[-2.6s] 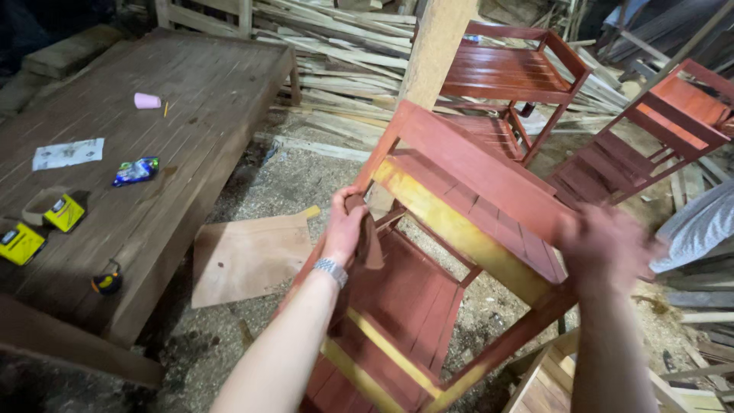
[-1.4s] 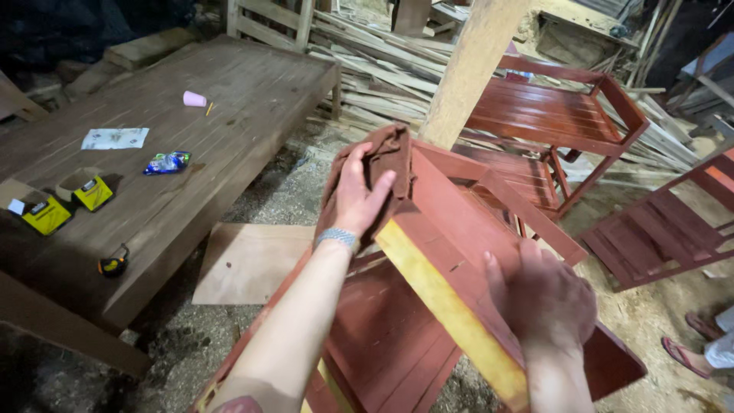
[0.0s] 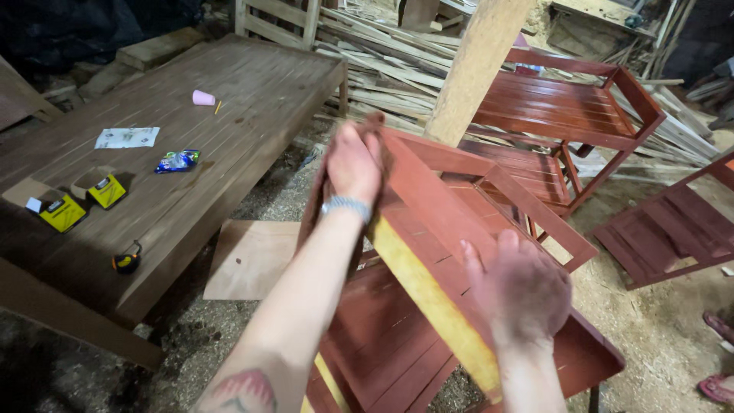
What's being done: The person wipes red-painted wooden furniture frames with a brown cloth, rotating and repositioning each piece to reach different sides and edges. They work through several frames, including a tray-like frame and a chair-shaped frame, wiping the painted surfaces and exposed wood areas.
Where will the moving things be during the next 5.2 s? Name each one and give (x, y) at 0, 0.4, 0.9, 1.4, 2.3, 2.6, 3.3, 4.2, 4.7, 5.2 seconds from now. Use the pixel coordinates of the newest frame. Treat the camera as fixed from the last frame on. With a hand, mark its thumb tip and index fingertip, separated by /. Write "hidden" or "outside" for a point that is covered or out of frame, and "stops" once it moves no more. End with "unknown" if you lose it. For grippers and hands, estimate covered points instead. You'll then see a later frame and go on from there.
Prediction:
brown wiping cloth: (369, 132) (374, 228) (370, 183) (297, 244) (375, 208) (348, 256) (384, 242) (373, 248) (414, 240) (417, 234)
partly red-painted wooden shelf rack: (419, 287) (417, 286) (416, 289) (416, 285) (431, 287) (431, 290) (423, 282) (433, 282) stops
left hand: (371, 134)/(357, 127) (344, 202)/(343, 198) (369, 156)/(352, 148) (355, 172)/(346, 169) (371, 181)/(362, 171) (399, 248)/(403, 219) (372, 214)/(383, 183) (401, 259)/(413, 226) (415, 253)/(431, 224) (423, 257)/(437, 228)
right hand: (466, 245)/(501, 245) (479, 246)/(514, 252) (476, 243)/(512, 251) (479, 241)/(515, 252) (510, 244)/(551, 257) (511, 247)/(548, 258) (488, 233)/(525, 243) (499, 229)/(533, 242) (502, 224)/(536, 234) (498, 225)/(532, 230)

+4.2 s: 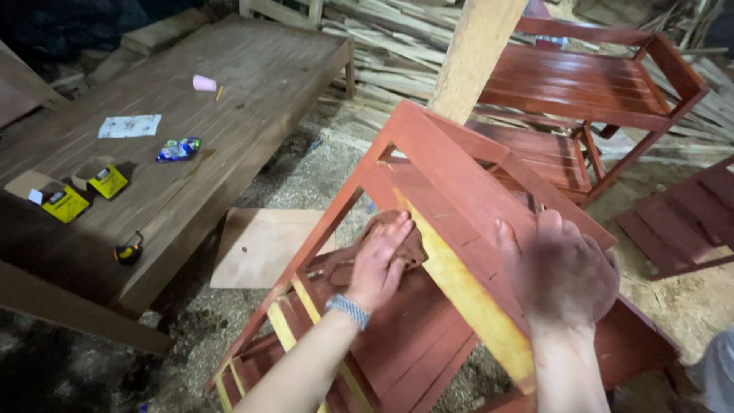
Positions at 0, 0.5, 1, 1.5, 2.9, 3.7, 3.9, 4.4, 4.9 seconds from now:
brown wiping cloth: (367, 243) (411, 234) (415, 228) (411, 229) (383, 208) (338, 227) (333, 232) (397, 225) (381, 215)
partly red-painted wooden shelf rack: (430, 281) (438, 281) (436, 282) (435, 280) (447, 278) (440, 274) (434, 277) (438, 282) (450, 269)
left hand: (397, 255)/(410, 219) (413, 248)/(429, 217) (421, 252)/(436, 221) (398, 213)/(413, 190) (403, 162)/(401, 159) (313, 167)/(310, 172) (320, 174)/(336, 185) (431, 186)/(415, 162) (411, 179)/(396, 158)
right hand: (503, 224)/(542, 238) (506, 218)/(546, 229) (503, 219)/(541, 225) (499, 215)/(541, 227) (501, 207)/(541, 212) (504, 204)/(543, 208) (505, 208)/(544, 216) (517, 211)/(556, 220) (509, 210)/(549, 217)

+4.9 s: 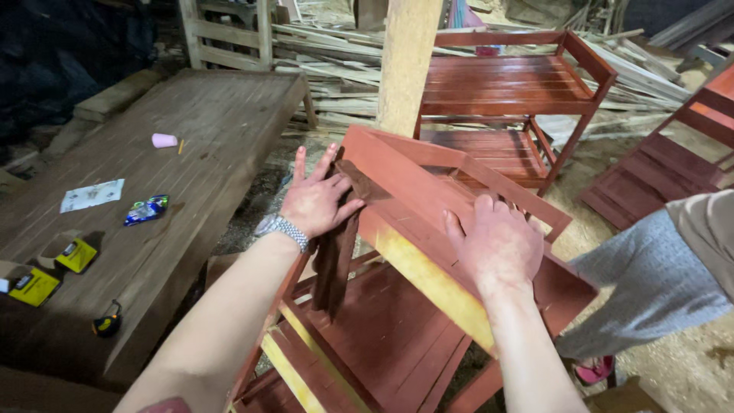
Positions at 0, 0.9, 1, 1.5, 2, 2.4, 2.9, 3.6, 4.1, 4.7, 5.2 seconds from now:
brown wiping cloth: (338, 241) (337, 230) (342, 241) (334, 219) (340, 229) (338, 219) (332, 237) (346, 257) (345, 261) (350, 262) (376, 223)
partly red-painted wooden shelf rack: (407, 281) (412, 275) (414, 276) (414, 276) (420, 273) (418, 272) (422, 268) (420, 279) (416, 273) (414, 274) (412, 278)
left hand: (360, 202)/(344, 184) (350, 174)/(342, 148) (347, 166)/(342, 141) (352, 167)/(346, 141) (341, 167)/(340, 131) (343, 166)/(349, 140) (296, 181)/(298, 184) (372, 199)/(364, 181) (371, 194)/(359, 173) (351, 187)/(351, 173) (379, 234)/(380, 240)
right hand: (448, 216)/(485, 216) (454, 216)/(489, 212) (453, 215)/(488, 211) (455, 215)/(490, 215) (457, 215)/(491, 220) (457, 215)/(492, 217) (456, 214)/(492, 217) (457, 214)/(493, 217) (459, 212)/(493, 214) stops

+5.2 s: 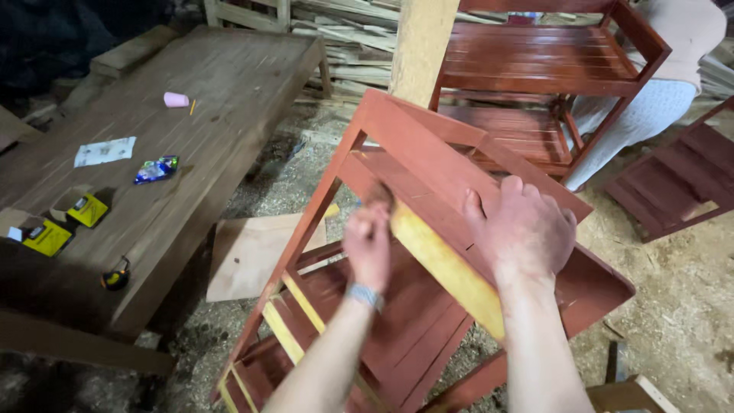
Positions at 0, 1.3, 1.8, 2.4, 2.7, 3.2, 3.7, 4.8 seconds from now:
brown wiping cloth: (378, 201) (455, 243) (429, 241) (392, 286) (379, 252) (411, 203) (360, 178) (374, 211)
partly red-painted wooden shelf rack: (407, 264) (399, 263) (388, 281) (388, 281) (388, 281) (396, 281) (407, 277) (411, 283)
left hand: (381, 213)/(381, 219) (464, 256)/(460, 248) (417, 194)/(419, 184) (362, 275)/(351, 233) (359, 239)/(352, 217) (424, 216)/(394, 206) (378, 186)/(339, 176) (383, 211)/(345, 189)
right hand: (471, 192)/(507, 199) (467, 193)/(502, 200) (424, 299)/(444, 255) (407, 278)/(409, 248) (479, 279)/(487, 263) (590, 261)/(587, 252) (589, 272)/(590, 258) (592, 280)/(594, 259)

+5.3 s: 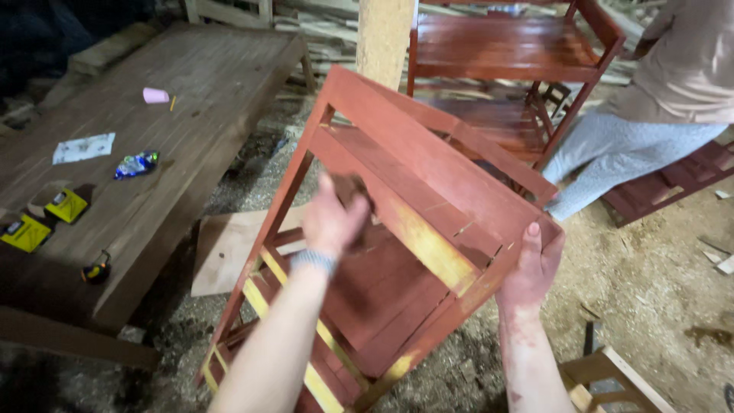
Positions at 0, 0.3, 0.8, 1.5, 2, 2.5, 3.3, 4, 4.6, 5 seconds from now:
brown wiping cloth: (353, 197) (345, 209) (348, 174) (368, 202) (380, 191) (385, 212) (434, 226) (478, 278) (457, 273) (413, 227)
left hand: (361, 197)/(331, 179) (360, 184)/(328, 164) (361, 187)/(333, 157) (379, 207)/(354, 184) (388, 185)/(367, 161) (395, 196)/(373, 170) (454, 222)/(428, 198) (479, 297)/(473, 259) (458, 283)/(448, 252) (426, 237)/(408, 219)
right hand: (534, 227)/(541, 211) (534, 227)/(540, 210) (535, 224)/(544, 209) (533, 229)/(538, 213) (530, 230)/(539, 213) (530, 228)/(539, 211) (514, 256)/(515, 240) (513, 261)/(499, 238) (513, 265)/(502, 241) (510, 265)/(496, 240)

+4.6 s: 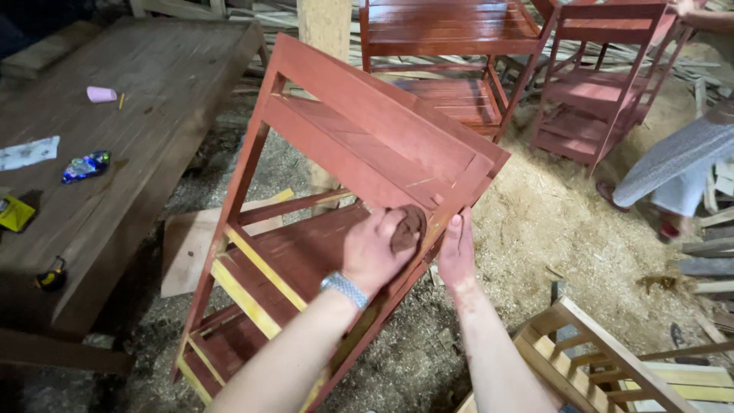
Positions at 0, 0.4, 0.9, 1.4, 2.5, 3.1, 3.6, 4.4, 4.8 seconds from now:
brown wiping cloth: (407, 228) (364, 191) (427, 205) (422, 210) (437, 242) (478, 200) (448, 236) (441, 281) (472, 213)
left hand: (409, 238)/(398, 210) (377, 198)/(360, 183) (433, 212)/(426, 188) (425, 220)/(415, 193) (454, 224)/(439, 199) (485, 209)/(474, 179) (459, 236)/(445, 210) (441, 248)/(449, 236) (400, 284)/(398, 282)
right hand: (455, 215)/(447, 197) (453, 215)/(442, 197) (457, 219)/(465, 202) (460, 216)/(451, 199) (462, 217)/(456, 198) (497, 221)/(479, 195) (501, 217)/(460, 193) (423, 276)/(475, 248) (499, 176)/(543, 153)

